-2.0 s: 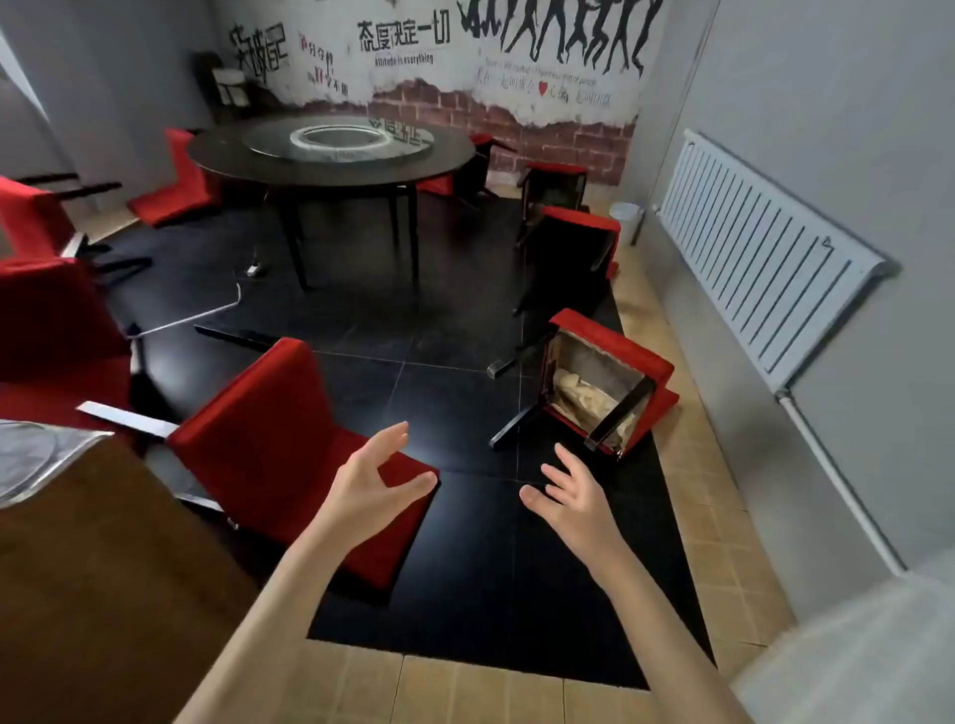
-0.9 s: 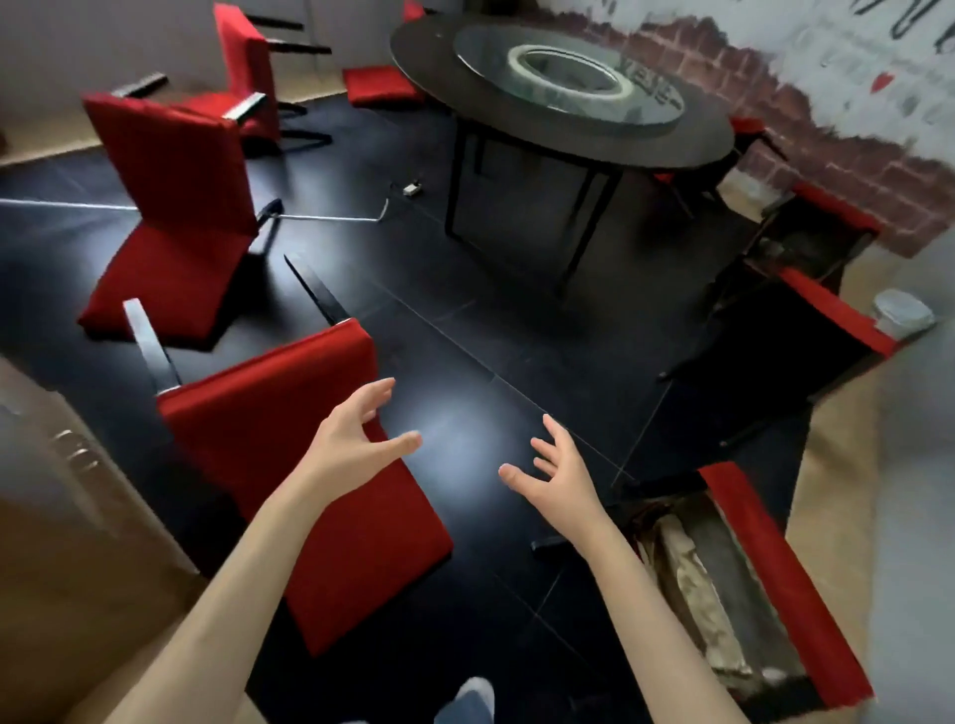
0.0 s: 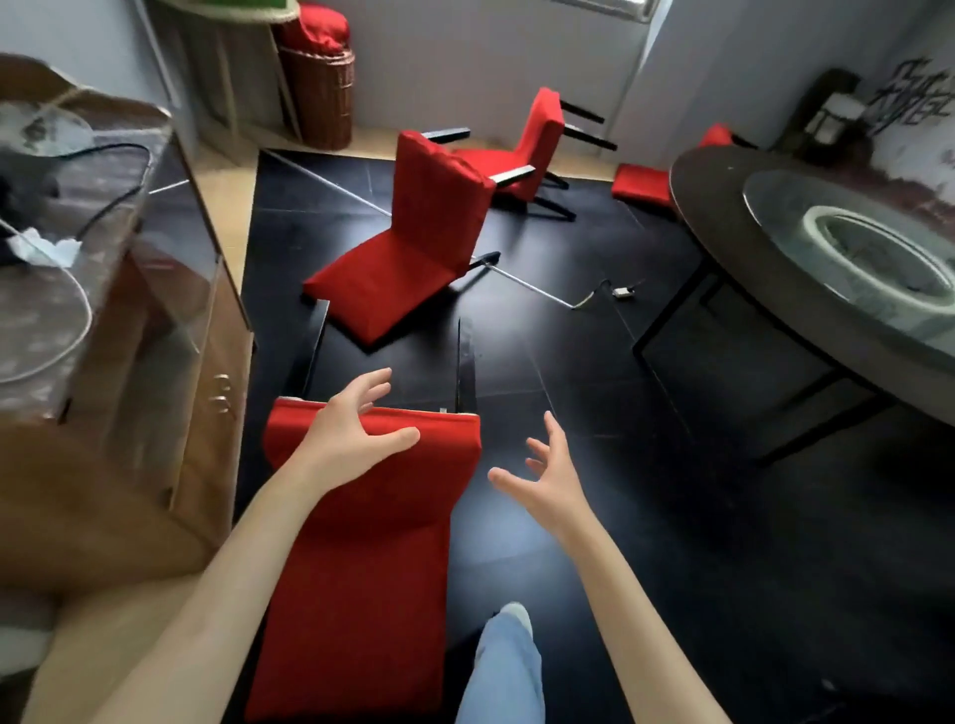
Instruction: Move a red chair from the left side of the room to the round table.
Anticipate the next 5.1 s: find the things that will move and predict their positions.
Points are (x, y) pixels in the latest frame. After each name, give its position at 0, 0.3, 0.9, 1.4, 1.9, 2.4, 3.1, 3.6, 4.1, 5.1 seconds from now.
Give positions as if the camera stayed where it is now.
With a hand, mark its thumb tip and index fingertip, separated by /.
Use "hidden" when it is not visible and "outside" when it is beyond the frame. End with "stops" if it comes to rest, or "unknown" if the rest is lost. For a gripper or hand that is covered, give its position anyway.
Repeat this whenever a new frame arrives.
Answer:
red upholstered chair: (366, 530) (366, 530) (366, 530) (366, 530) (366, 530) (366, 530) (366, 530) (380, 518) (378, 521) (400, 519)
left hand: (414, 434)/(392, 370) (419, 369)/(371, 325) (415, 455)/(335, 452) (476, 554)/(398, 570) (495, 563)/(449, 603) (482, 598)/(455, 636) (441, 619)/(428, 670) (429, 613)/(440, 666) (422, 611)/(439, 662) (443, 607)/(464, 662)
right hand: (487, 473)/(545, 410) (478, 387)/(494, 326) (476, 432)/(444, 368) (516, 523)/(475, 457) (514, 530)/(473, 487) (474, 554)/(460, 522) (443, 575)/(439, 532) (429, 566)/(444, 520) (424, 564)/(445, 518) (442, 558)/(457, 511)

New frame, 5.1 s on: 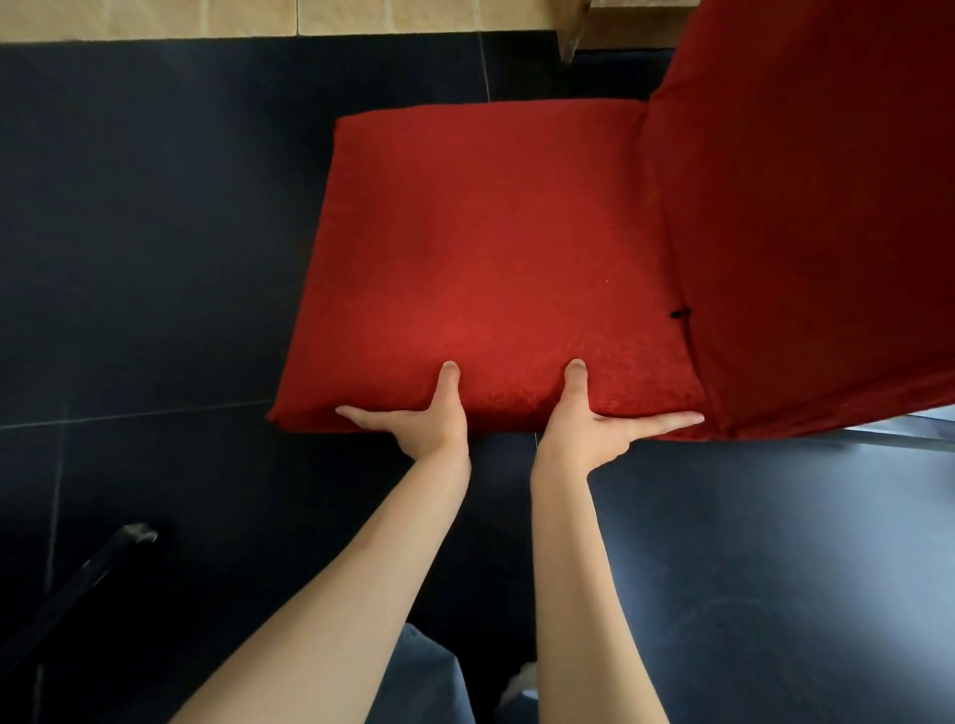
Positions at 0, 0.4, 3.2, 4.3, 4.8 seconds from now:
red upholstered chair: (664, 261) (652, 332) (695, 212) (608, 133) (599, 109)
left hand: (457, 361)/(343, 409) (401, 462)/(262, 520) (226, 400)/outside outside outside
right hand: (570, 356)/(694, 409) (545, 462)/(701, 536) (535, 309)/(888, 317) (393, 133)/(717, 81) (249, 325)/(377, 96)

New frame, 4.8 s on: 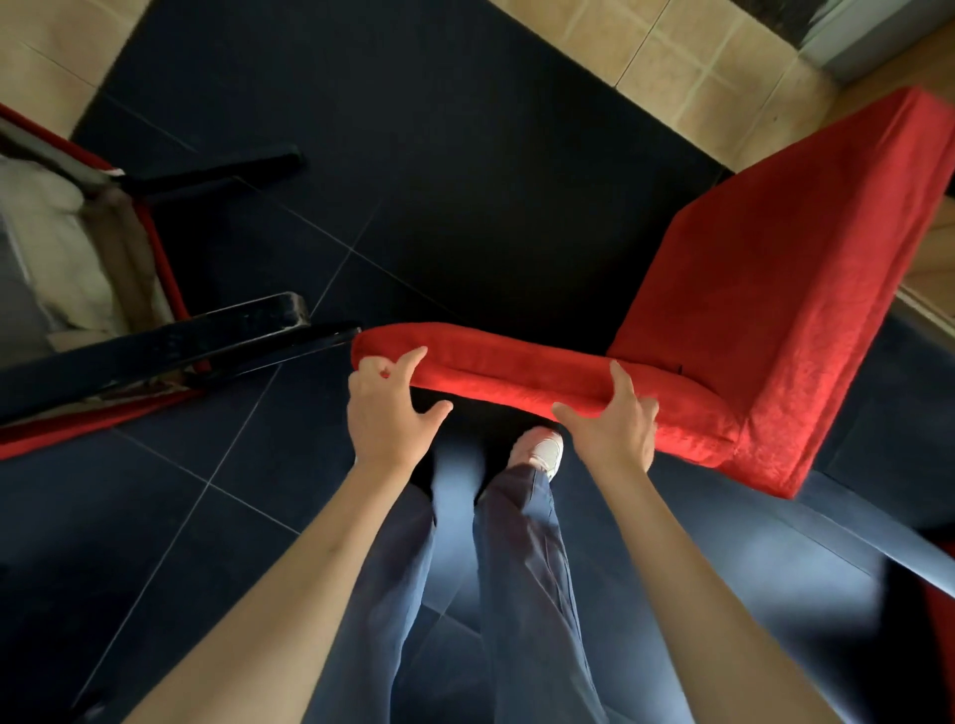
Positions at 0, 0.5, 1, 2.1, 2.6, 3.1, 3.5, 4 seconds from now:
red upholstered chair: (694, 358) (663, 366) (653, 367) (676, 403) (713, 429) (803, 461) (806, 429) (838, 415)
left hand: (446, 402)/(420, 347) (445, 393)/(434, 328) (444, 396)/(425, 321) (436, 466)/(403, 388) (449, 490)/(427, 429) (497, 509)/(482, 428) (477, 460)/(507, 333) (527, 469)/(537, 396)
right hand: (556, 404)/(618, 357) (513, 405)/(547, 337) (515, 408)/(544, 342) (547, 469)/(581, 427) (577, 490)/(608, 435) (606, 517)/(653, 408) (619, 489)/(664, 433) (692, 505)/(743, 431)

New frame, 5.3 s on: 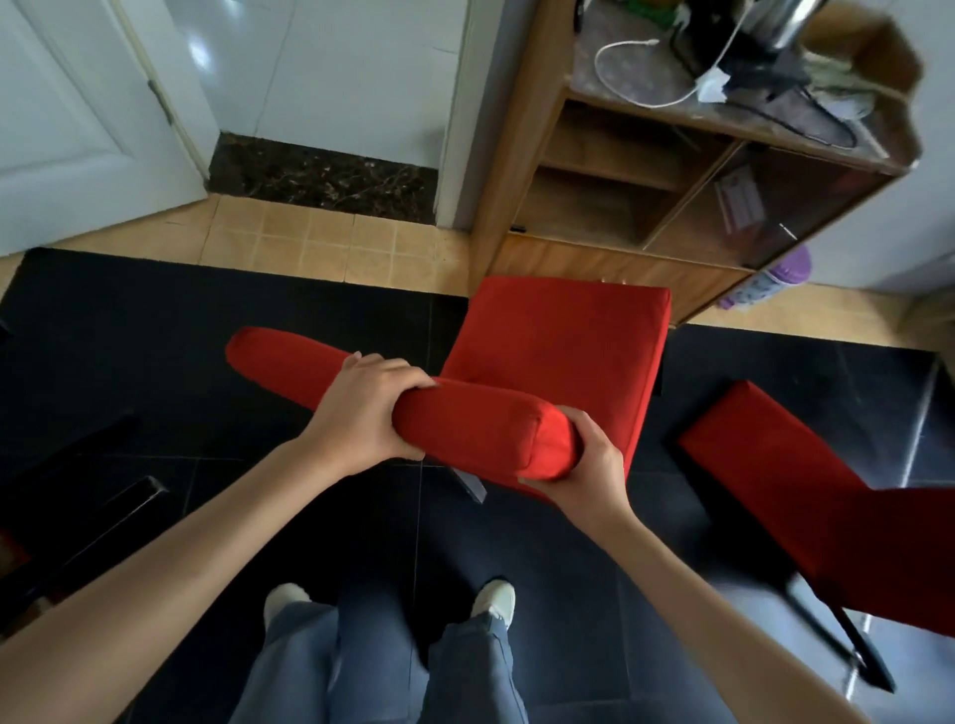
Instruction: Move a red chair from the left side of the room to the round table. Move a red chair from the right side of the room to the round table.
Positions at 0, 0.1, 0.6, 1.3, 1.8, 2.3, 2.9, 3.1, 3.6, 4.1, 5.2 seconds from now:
red upholstered chair: (515, 388) (535, 396) (586, 421) (649, 477) (633, 532) (522, 558) (538, 547) (455, 420) stops
left hand: (429, 458)/(435, 387) (456, 470)/(467, 386) (487, 481)/(498, 404) (552, 512)/(575, 456) (538, 543)/(557, 513) (432, 577)/(469, 542) (491, 666)/(545, 566) (607, 697)/(642, 608) outside/(918, 664) outside (833, 492)/(810, 456)
right hand: (513, 480)/(540, 415) (539, 494)/(567, 427) (607, 533)/(649, 446) (740, 601)/(773, 521) (709, 693)/(747, 616) outside/(628, 674) outside/(698, 681) outside/(793, 722) outside outside (845, 514)/(852, 523)

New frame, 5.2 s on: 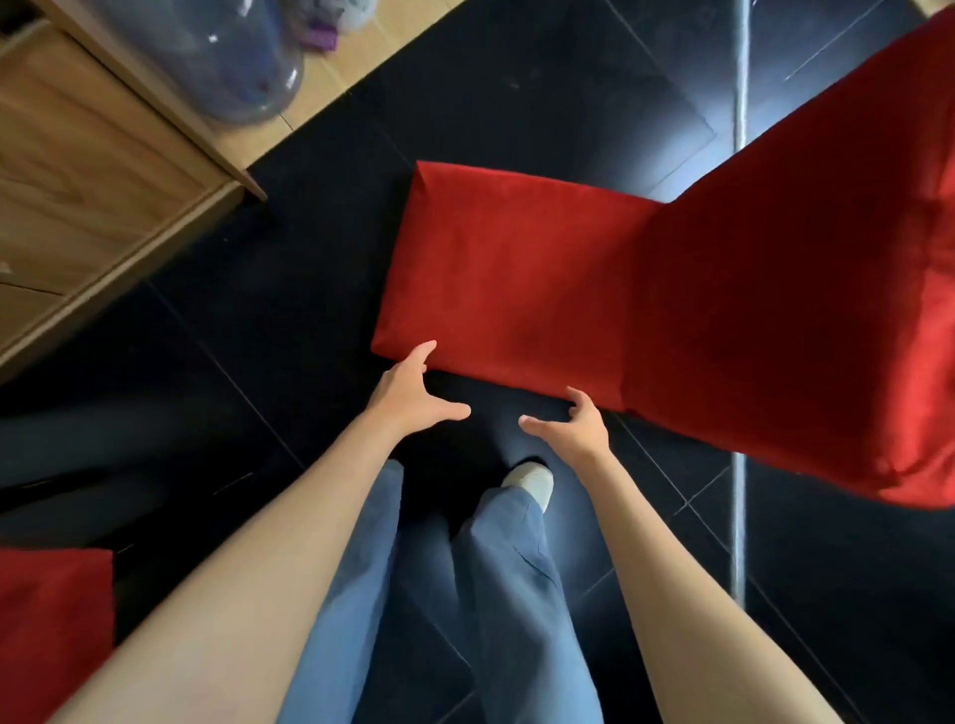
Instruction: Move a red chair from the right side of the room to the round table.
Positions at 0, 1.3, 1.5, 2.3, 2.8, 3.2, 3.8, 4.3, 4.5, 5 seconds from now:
red upholstered chair: (664, 299) (624, 304) (630, 301) (637, 309) (633, 311) (622, 312) (590, 338) (589, 345) (597, 325) (636, 250)
left hand: (467, 408)/(431, 339) (478, 344)/(425, 347) (479, 343)/(425, 348) (484, 342)/(425, 347) (482, 342)/(418, 352) (457, 353)/(388, 359) (420, 376)/(342, 385) (418, 383)/(338, 392) (416, 363)/(337, 373) (424, 291)/(333, 295)
right hand: (519, 414)/(566, 386) (552, 361)/(603, 403) (549, 359)/(601, 402) (548, 358)/(598, 397) (549, 358)/(599, 395) (536, 369)/(594, 405) (513, 392)/(580, 425) (517, 394)/(585, 424) (522, 371)/(593, 399) (535, 299)/(618, 322)

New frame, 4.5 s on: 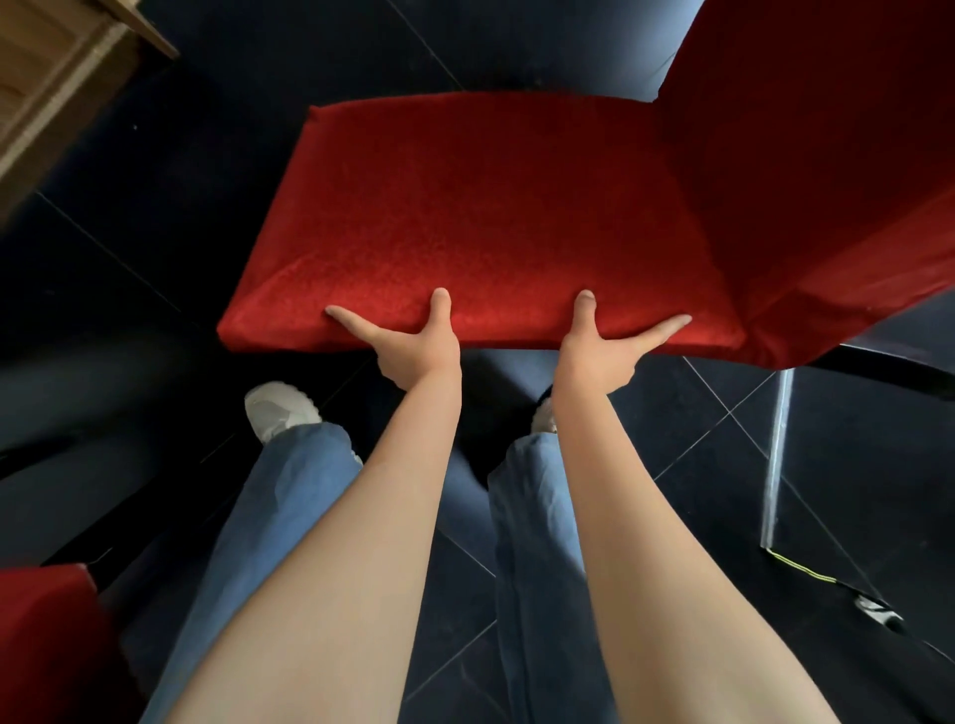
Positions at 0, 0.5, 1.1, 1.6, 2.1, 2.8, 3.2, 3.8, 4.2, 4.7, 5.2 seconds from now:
red upholstered chair: (686, 216) (791, 71) outside outside outside outside outside outside outside outside outside
left hand: (440, 290)/(331, 313) (448, 180)/(307, 197) (457, 94)/(302, 110) outside outside (246, 97)/outside (269, 99)/outside (265, 109)/(215, 10) (266, 86)/outside (285, 103)/(208, 28) (262, 57)/(207, 24)
right hand: (587, 291)/(683, 322) (617, 181)/(738, 209) (635, 98)/(771, 121) outside outside (506, 37)/outside (404, 96)/outside (418, 71)/outside (413, 63)/outside (407, 92)/outside (404, 92)/outside

